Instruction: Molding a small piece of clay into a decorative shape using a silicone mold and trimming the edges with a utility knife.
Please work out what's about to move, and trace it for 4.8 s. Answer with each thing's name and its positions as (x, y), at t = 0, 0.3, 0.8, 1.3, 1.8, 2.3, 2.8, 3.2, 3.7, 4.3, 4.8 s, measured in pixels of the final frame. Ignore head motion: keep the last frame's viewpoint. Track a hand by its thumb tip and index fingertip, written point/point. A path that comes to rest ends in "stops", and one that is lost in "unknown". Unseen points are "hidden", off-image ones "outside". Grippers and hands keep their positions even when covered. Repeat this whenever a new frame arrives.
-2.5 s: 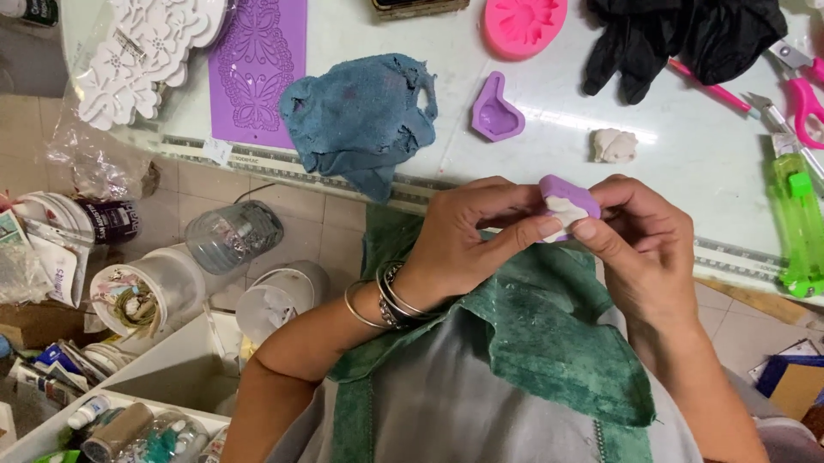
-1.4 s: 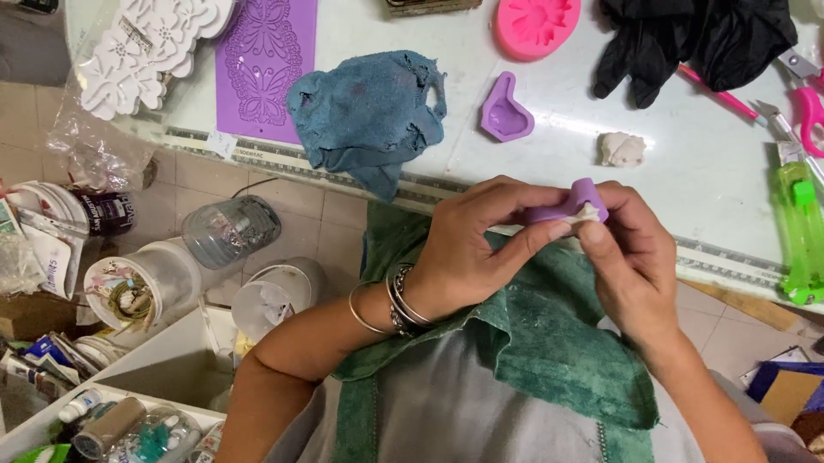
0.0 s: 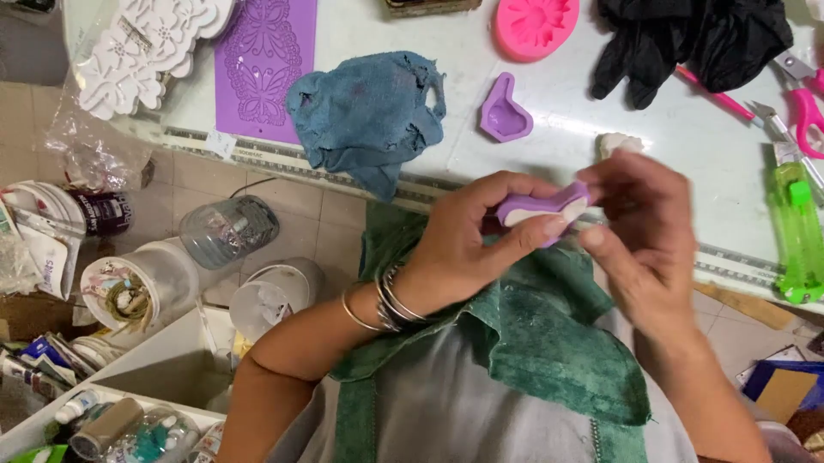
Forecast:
purple silicone mold filled with white clay: (543, 211) (543, 224) (540, 229) (548, 227) (552, 218) (552, 216) (554, 214) (551, 216) (543, 228) (543, 230) (548, 221)
left hand: (553, 227)/(555, 198) (556, 240)/(559, 209) (539, 248)/(552, 202) (536, 226)/(549, 213) (536, 229)/(545, 204) (541, 233)/(542, 205) (545, 243)/(548, 191) (542, 242)/(544, 197) (539, 246)/(543, 202) (548, 244)/(548, 213) (540, 237)/(545, 203)
right hand: (588, 231)/(609, 172) (578, 240)/(580, 207) (590, 252)/(587, 235) (573, 252)/(582, 219) (570, 224)/(561, 207) (563, 229)/(560, 215) (569, 222)/(576, 183) (575, 217)/(571, 187) (575, 239)/(566, 206) (575, 243)/(566, 214) (570, 231)/(565, 205)

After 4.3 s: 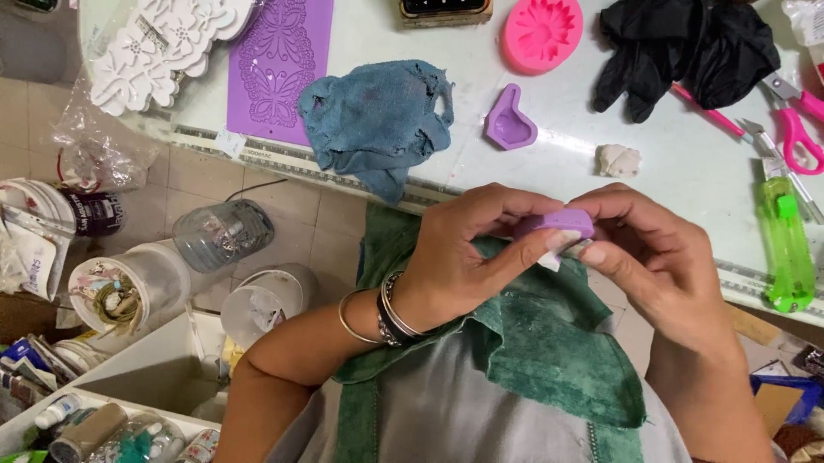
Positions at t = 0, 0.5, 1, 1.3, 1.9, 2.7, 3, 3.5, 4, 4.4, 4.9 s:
purple silicone mold filled with white clay: (554, 230) (558, 222) (562, 216) (552, 202) (534, 201) (533, 207) (530, 204) (517, 216) (516, 216) (527, 211) (518, 235)
left hand: (561, 241)/(560, 213) (553, 236)/(558, 203) (550, 236)/(548, 205) (544, 217)/(539, 187) (536, 201)/(531, 189) (544, 232)/(530, 195) (543, 237)/(527, 195) (536, 252)/(519, 184) (544, 250)/(526, 198) (548, 241)/(544, 195) (549, 265)/(541, 221)
right hand: (582, 244)/(574, 217) (578, 232)/(573, 208) (580, 216)/(586, 204) (557, 237)/(553, 209) (547, 256)/(568, 204) (555, 241)/(567, 232) (564, 246)/(573, 228) (552, 251)/(563, 236) (546, 261)/(562, 233) (566, 247)/(572, 235) (575, 266)/(569, 257)

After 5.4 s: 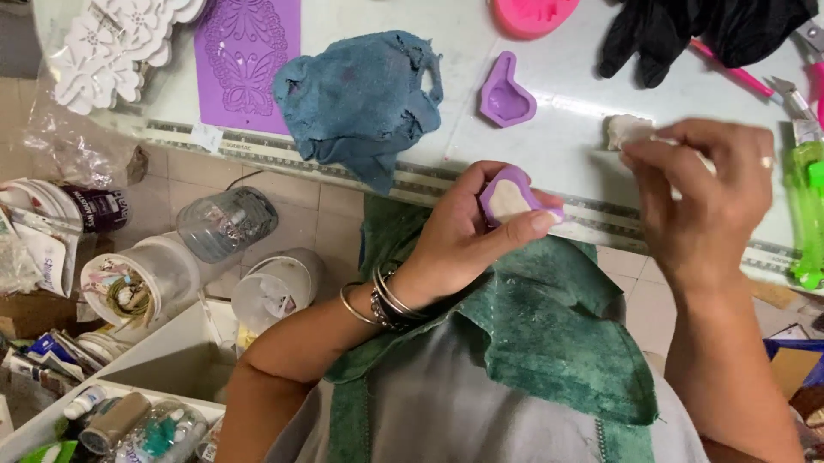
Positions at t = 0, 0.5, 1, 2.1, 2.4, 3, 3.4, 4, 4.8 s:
purple silicone mold filled with white clay: (514, 199) (521, 203) (522, 211) (526, 210) (540, 204) (547, 207) (545, 208) (539, 210) (528, 225)
left hand: (543, 223)/(531, 191) (538, 224)/(535, 190) (541, 238)/(537, 192) (533, 225)/(532, 195) (538, 220)/(531, 187) (555, 226)/(554, 195) (557, 224)/(558, 194) (552, 229)/(549, 181) (556, 246)/(550, 202)
right hand: (636, 146)/(634, 154) (624, 135)/(613, 139) (571, 246)/(570, 227) (570, 235)/(600, 186) (575, 223)/(590, 165) (581, 217)/(583, 215) (584, 215)/(583, 202) (570, 219)/(583, 186) (588, 224)/(573, 211)

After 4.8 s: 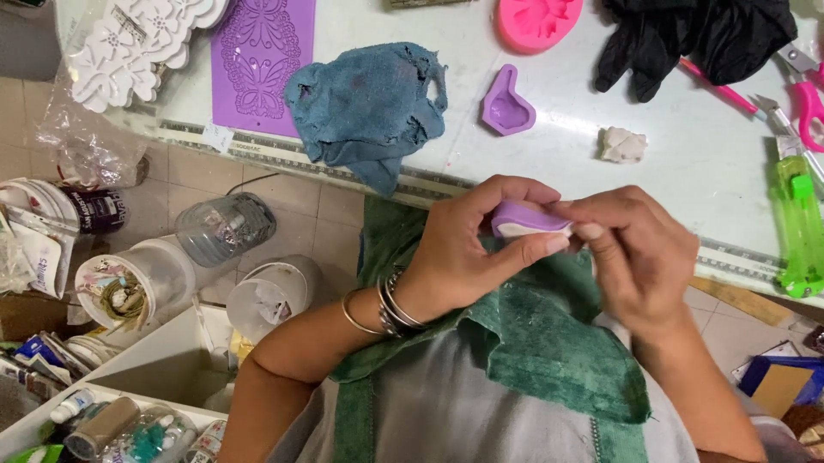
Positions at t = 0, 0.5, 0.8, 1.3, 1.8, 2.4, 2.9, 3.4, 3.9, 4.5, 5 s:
purple silicone mold filled with white clay: (529, 223) (518, 203) (521, 206) (520, 207) (529, 203) (534, 185) (540, 198) (540, 203) (543, 208) (554, 211) (576, 206)
small lump of white clay: (622, 144) (622, 144) (622, 144) (622, 144) (622, 144) (624, 138) (623, 126) stops
left hand: (556, 241)/(550, 200) (550, 228)/(530, 184) (548, 230)/(527, 179) (551, 232)/(538, 200) (556, 223)/(540, 201) (542, 211)/(541, 160) (549, 221)/(549, 169) (546, 221)/(551, 182) (548, 219)/(556, 192) (554, 203)/(557, 193) (565, 214)/(566, 178)
right hand: (586, 222)/(571, 210) (560, 239)/(571, 218) (563, 232)/(572, 227) (573, 252)/(573, 230) (610, 219)/(594, 223) (628, 141)/(630, 130) (571, 223)/(580, 201) (561, 237)/(572, 222) (564, 248)/(577, 229) (564, 240)/(586, 194) (576, 223)/(577, 213)

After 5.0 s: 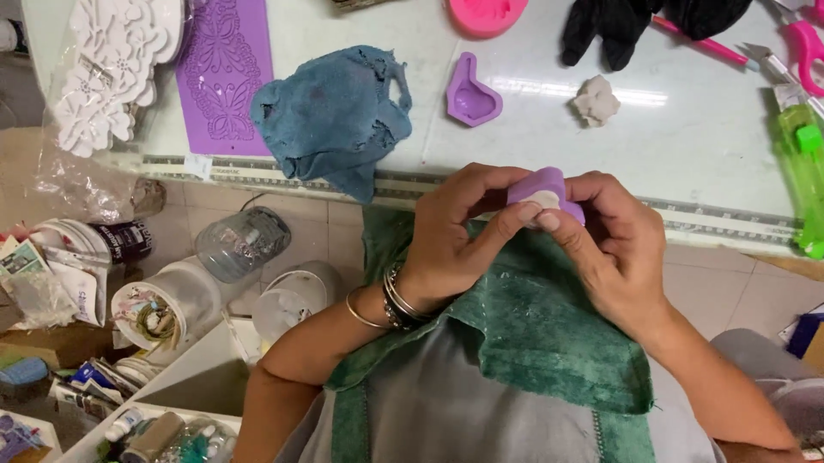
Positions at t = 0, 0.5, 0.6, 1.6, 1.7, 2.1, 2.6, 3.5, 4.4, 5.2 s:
purple silicone mold filled with white clay: (543, 197) (551, 198) (553, 196) (542, 204) (540, 207) (544, 209) (530, 211) (536, 191) (536, 205) (557, 203)
left hand: (529, 208)/(527, 169) (529, 222)/(532, 184) (528, 220)/(530, 187) (530, 218)/(527, 190) (529, 222)/(525, 197) (531, 223)/(528, 196) (544, 234)/(528, 196) (526, 212)/(528, 180) (535, 225)/(533, 195) (544, 236)/(545, 189)
right hand: (548, 213)/(550, 202) (558, 209)/(583, 179) (569, 205)/(593, 172) (557, 219)/(565, 185) (551, 222)/(559, 193) (554, 225)/(562, 200) (570, 218)/(561, 196) (562, 211)/(565, 187) (575, 223)/(566, 187) (610, 193)/(592, 178)

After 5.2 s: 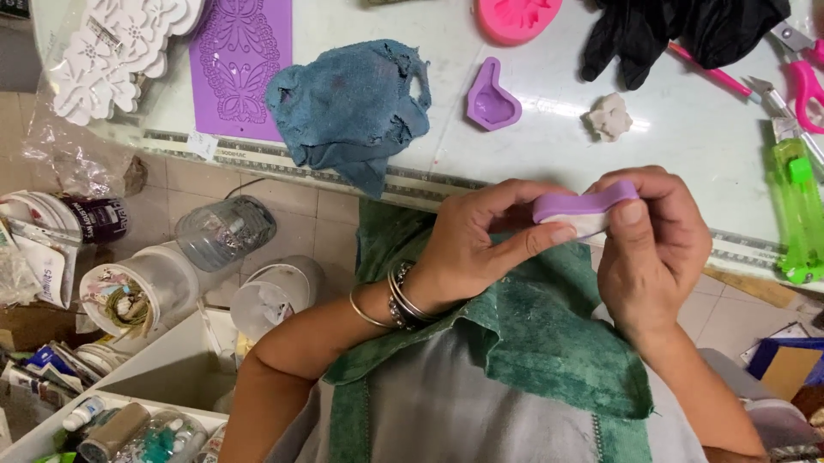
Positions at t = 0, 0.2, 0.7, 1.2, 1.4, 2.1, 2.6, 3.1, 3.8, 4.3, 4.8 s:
purple silicone mold filled with white clay: (583, 208) (582, 208) (581, 207) (541, 207) (543, 214) (543, 203) (539, 181) stops
red utility knife: hidden hidden hidden hidden hidden hidden hidden hidden hidden outside (628, 99)
left hand: (565, 240)/(567, 194) (557, 221)/(567, 182) (556, 219)/(561, 194) (540, 217)/(537, 182) (540, 219)/(539, 192) (541, 210)/(537, 194) (629, 191)/(648, 142) (774, 285)/outside (808, 122)/(781, 158) (652, 167)/(685, 173) (544, 186)/(546, 136)
right hand: (631, 202)/(610, 188) (627, 218)/(592, 177) (579, 220)/(585, 202) (611, 206)/(607, 173) (641, 219)/(654, 175) (802, 213)/outside outside outside outside outside unknown

